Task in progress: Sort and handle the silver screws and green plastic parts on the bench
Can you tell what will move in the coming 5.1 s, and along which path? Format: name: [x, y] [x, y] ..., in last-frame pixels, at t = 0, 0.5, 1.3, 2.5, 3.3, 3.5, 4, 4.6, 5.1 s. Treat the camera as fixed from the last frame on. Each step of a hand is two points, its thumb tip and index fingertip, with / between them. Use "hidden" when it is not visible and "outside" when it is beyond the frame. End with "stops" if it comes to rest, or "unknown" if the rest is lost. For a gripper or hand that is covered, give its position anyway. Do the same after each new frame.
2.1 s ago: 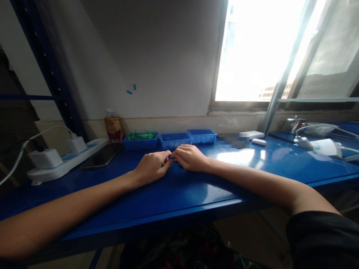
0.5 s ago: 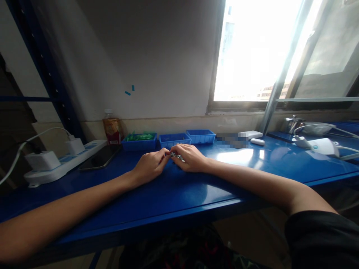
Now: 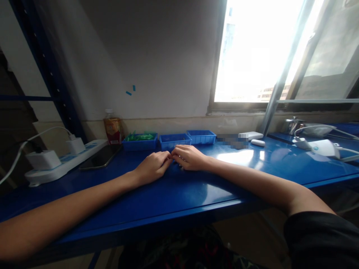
left hand: [172, 160]/[171, 162] [171, 164]/[173, 163] [172, 166]/[178, 162] [169, 156]/[167, 155] [174, 166]/[170, 151] stops
right hand: [174, 158]/[174, 158] [194, 166]/[186, 168] [189, 143]/[185, 142] [176, 146]/[176, 147] [177, 156]/[172, 155] [178, 156]/[173, 155] [177, 158]/[170, 160] stops

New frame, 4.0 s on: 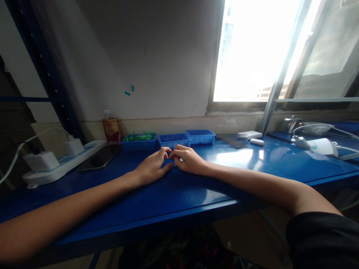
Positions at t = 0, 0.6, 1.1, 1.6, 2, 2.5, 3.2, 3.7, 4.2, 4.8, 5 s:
left hand: [172, 164]/[171, 153] [171, 164]/[171, 153] [171, 164]/[171, 153] [172, 163]/[168, 163] [170, 158]/[169, 156] [169, 159]/[168, 157] [169, 157]/[168, 159] [171, 162]/[169, 161] [170, 163]/[169, 160] [170, 158]/[167, 161] [170, 160]/[169, 157]

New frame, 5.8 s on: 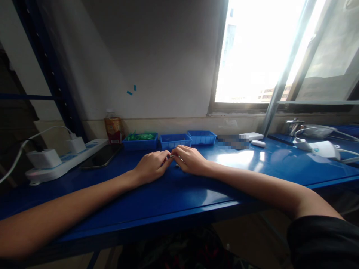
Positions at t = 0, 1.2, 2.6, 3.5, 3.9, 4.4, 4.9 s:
small silver screw: [171, 155] [171, 155] [171, 155] [204, 130] hidden hidden hidden
left hand: [172, 159]/[170, 160] [172, 161]/[171, 155] [171, 159]/[170, 157] [173, 169]/[178, 166] [174, 169]/[180, 165] [172, 167]/[174, 166] [171, 165]/[171, 163]
right hand: [174, 157]/[173, 157] [173, 156]/[175, 157] [174, 157]/[173, 157] [206, 131]/[205, 130] [210, 134]/[209, 133] [177, 168]/[175, 164] [177, 163]/[173, 161]

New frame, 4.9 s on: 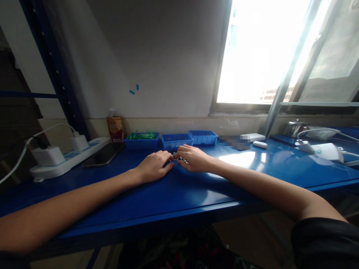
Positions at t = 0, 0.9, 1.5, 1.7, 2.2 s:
left hand: [173, 164]/[173, 162] [172, 162]/[171, 161] [170, 161]/[172, 161] [170, 157]/[169, 156] [171, 158]/[171, 156]

